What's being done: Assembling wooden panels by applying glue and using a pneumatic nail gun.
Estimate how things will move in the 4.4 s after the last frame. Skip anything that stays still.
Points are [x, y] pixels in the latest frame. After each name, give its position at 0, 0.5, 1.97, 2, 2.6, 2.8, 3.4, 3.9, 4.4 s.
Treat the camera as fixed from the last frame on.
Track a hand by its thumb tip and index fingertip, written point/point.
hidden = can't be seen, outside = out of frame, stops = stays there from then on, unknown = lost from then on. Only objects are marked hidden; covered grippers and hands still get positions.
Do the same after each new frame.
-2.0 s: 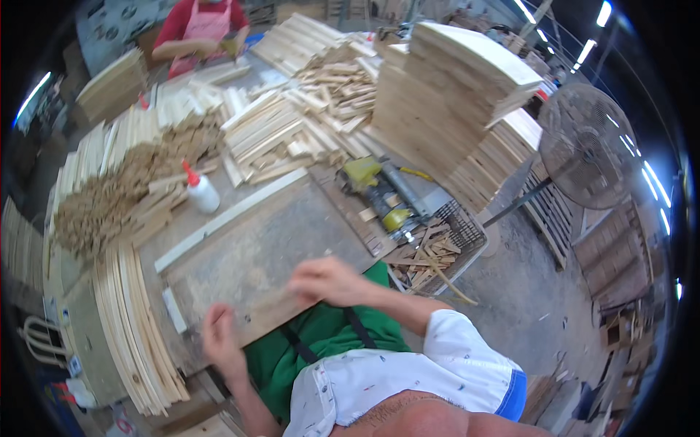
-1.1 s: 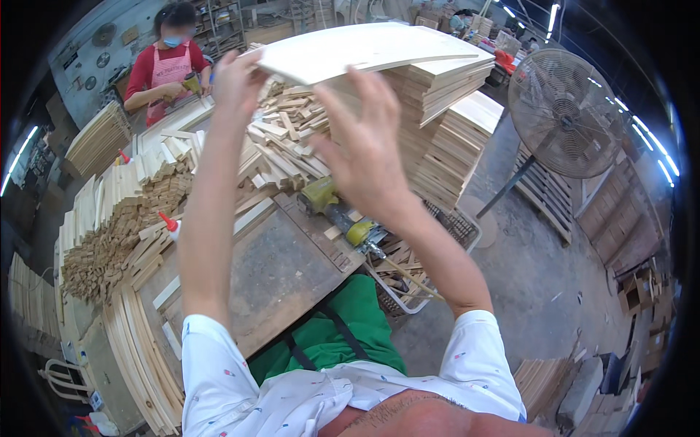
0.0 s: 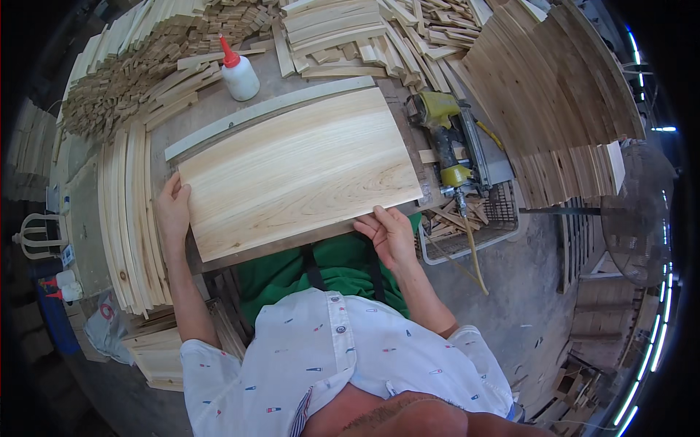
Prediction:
white glue bottle with red nozzle: [238, 75] [238, 75] [237, 74] [235, 75] [276, 175] [283, 168] [192, 111] [170, 123] [184, 116]
left hand: [186, 185]/[178, 173] [204, 202]/[195, 185] [254, 80]/[226, 62] [255, 83]/[227, 63] [306, 181]/[278, 147] [315, 179]/[285, 146] [225, 244]/[205, 226] stops
right hand: [382, 205]/[373, 208] [373, 206]/[362, 218] [366, 229]/[356, 227] [368, 227]/[359, 224] [339, 160]/[325, 142] [338, 148]/[318, 138] [222, 100]/[240, 72] [201, 111]/[217, 85] [211, 108]/[228, 82]

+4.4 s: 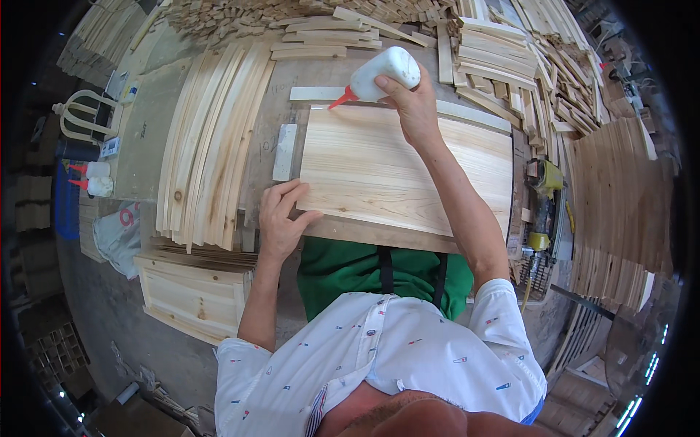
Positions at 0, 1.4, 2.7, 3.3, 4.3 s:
white glue bottle with red nozzle: [381, 75] [550, 149] [483, 170] [412, 139] [379, 82]
left hand: [317, 214]/[304, 187] [304, 211]/[296, 183] [301, 207]/[293, 180] [282, 194]/[282, 170] [299, 212]/[298, 185]
right hand: [377, 77]/[394, 60] [553, 147]/[566, 149] [501, 186]/[486, 181] [470, 167]/[454, 147] [368, 84]/[389, 68]

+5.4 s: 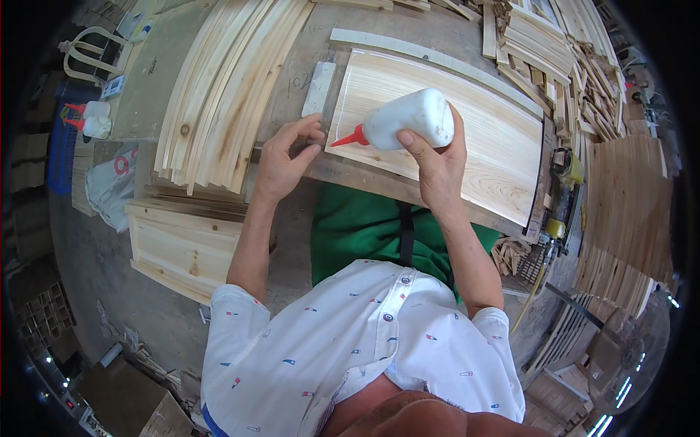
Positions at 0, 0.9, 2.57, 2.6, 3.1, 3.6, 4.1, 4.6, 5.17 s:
white glue bottle with red nozzle: [405, 120] [542, 227] [462, 28] stops
long wooden strip: hidden hidden hidden hidden [250, 56] [484, 150] [486, 82] stops
left hand: [315, 149]/[317, 116] [300, 149]/[301, 120] [350, 20]/[338, 4] [321, 19]/[312, 7] [257, 49]/[248, 40] [411, 146]/[429, 133] [471, 85]/[477, 79] [471, 91]/[478, 86] [474, 94]/[480, 88]
right hand: [398, 133]/[431, 97] [531, 236]/[563, 220] [479, 225]/[470, 223] [479, 226]/[471, 224] [462, 215]/[453, 214] [523, 152]/[512, 141] [541, 220]/[536, 210] [538, 236]/[535, 226] [560, 199]/[569, 194]

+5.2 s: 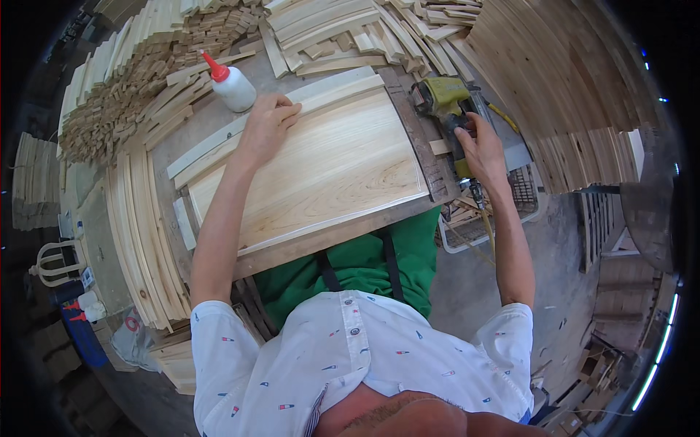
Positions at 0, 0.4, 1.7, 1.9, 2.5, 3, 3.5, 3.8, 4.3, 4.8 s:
green pneumatic nail gun: [457, 120] [455, 117] [425, 88] [410, 85] [365, 93] [201, 165] [202, 162] [236, 145] [318, 116] [338, 112]
left hand: [296, 118]/[298, 108] [294, 120]/[298, 106] [298, 119]/[301, 103] [289, 122]/[292, 108] [186, 180]/[183, 174] stops
right hand: [460, 129]/[469, 114] [448, 131]/[465, 109] [414, 77]/[425, 88] [401, 74]/[411, 85] [360, 82]/[374, 86] [189, 166]/[208, 162] [189, 163]/[211, 162] [225, 146]/[245, 141] [305, 109]/[321, 110] [329, 104]/[344, 106]

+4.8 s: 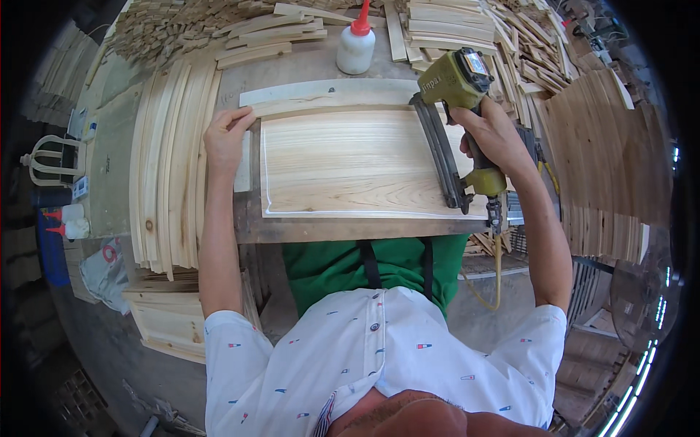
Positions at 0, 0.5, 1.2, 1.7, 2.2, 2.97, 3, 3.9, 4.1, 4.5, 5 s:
green pneumatic nail gun: [459, 120] [459, 118] [452, 118] [458, 117] [456, 117] [522, 174] [521, 175] [523, 174] [525, 173] [528, 174] [518, 137]
short wooden strip: [254, 55] [254, 55] [259, 58] [258, 155] [262, 158] stops
short wooden strip: hidden hidden [398, 31] [398, 31] [398, 31] [390, 28] [390, 28] [483, 167] [491, 169] [488, 162] [490, 163]
left hand: [251, 116]/[249, 109] [251, 112]/[249, 107] [251, 64]/[253, 53] [260, 155]/[247, 139] [263, 156]/[251, 140] [416, 42]/[419, 35] [414, 39]/[416, 33] [462, 156]/[471, 141] [466, 208]/[473, 171] [467, 204]/[477, 160] [470, 205]/[475, 154]
right hand: [455, 110]/[458, 116] [455, 106]/[459, 114] [448, 107]/[455, 114] [451, 105]/[455, 114] [453, 104]/[454, 114] [521, 169]/[519, 167] [520, 168]/[518, 166] [523, 166]/[522, 171] [524, 167]/[522, 172] [528, 166]/[524, 173] [515, 126]/[512, 138]

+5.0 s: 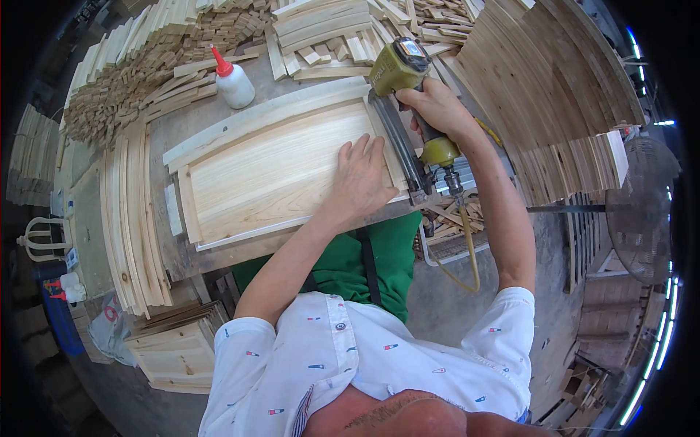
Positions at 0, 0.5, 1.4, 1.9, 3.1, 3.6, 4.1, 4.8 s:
green pneumatic nail gun: [410, 104] [439, 168] [459, 205] [454, 198] [449, 180] [446, 184] [458, 196] [458, 217]
long wooden strip: hidden hidden hidden [137, 212] [294, 238] [300, 228] [293, 224] [305, 223]
right hand: [399, 94]/[407, 108] [435, 165]/[439, 166] [459, 198]/[462, 200] [455, 194]/[458, 198] [446, 173]/[450, 173] [444, 182]/[449, 184] [458, 201]/[465, 204] [454, 224]/[462, 224]

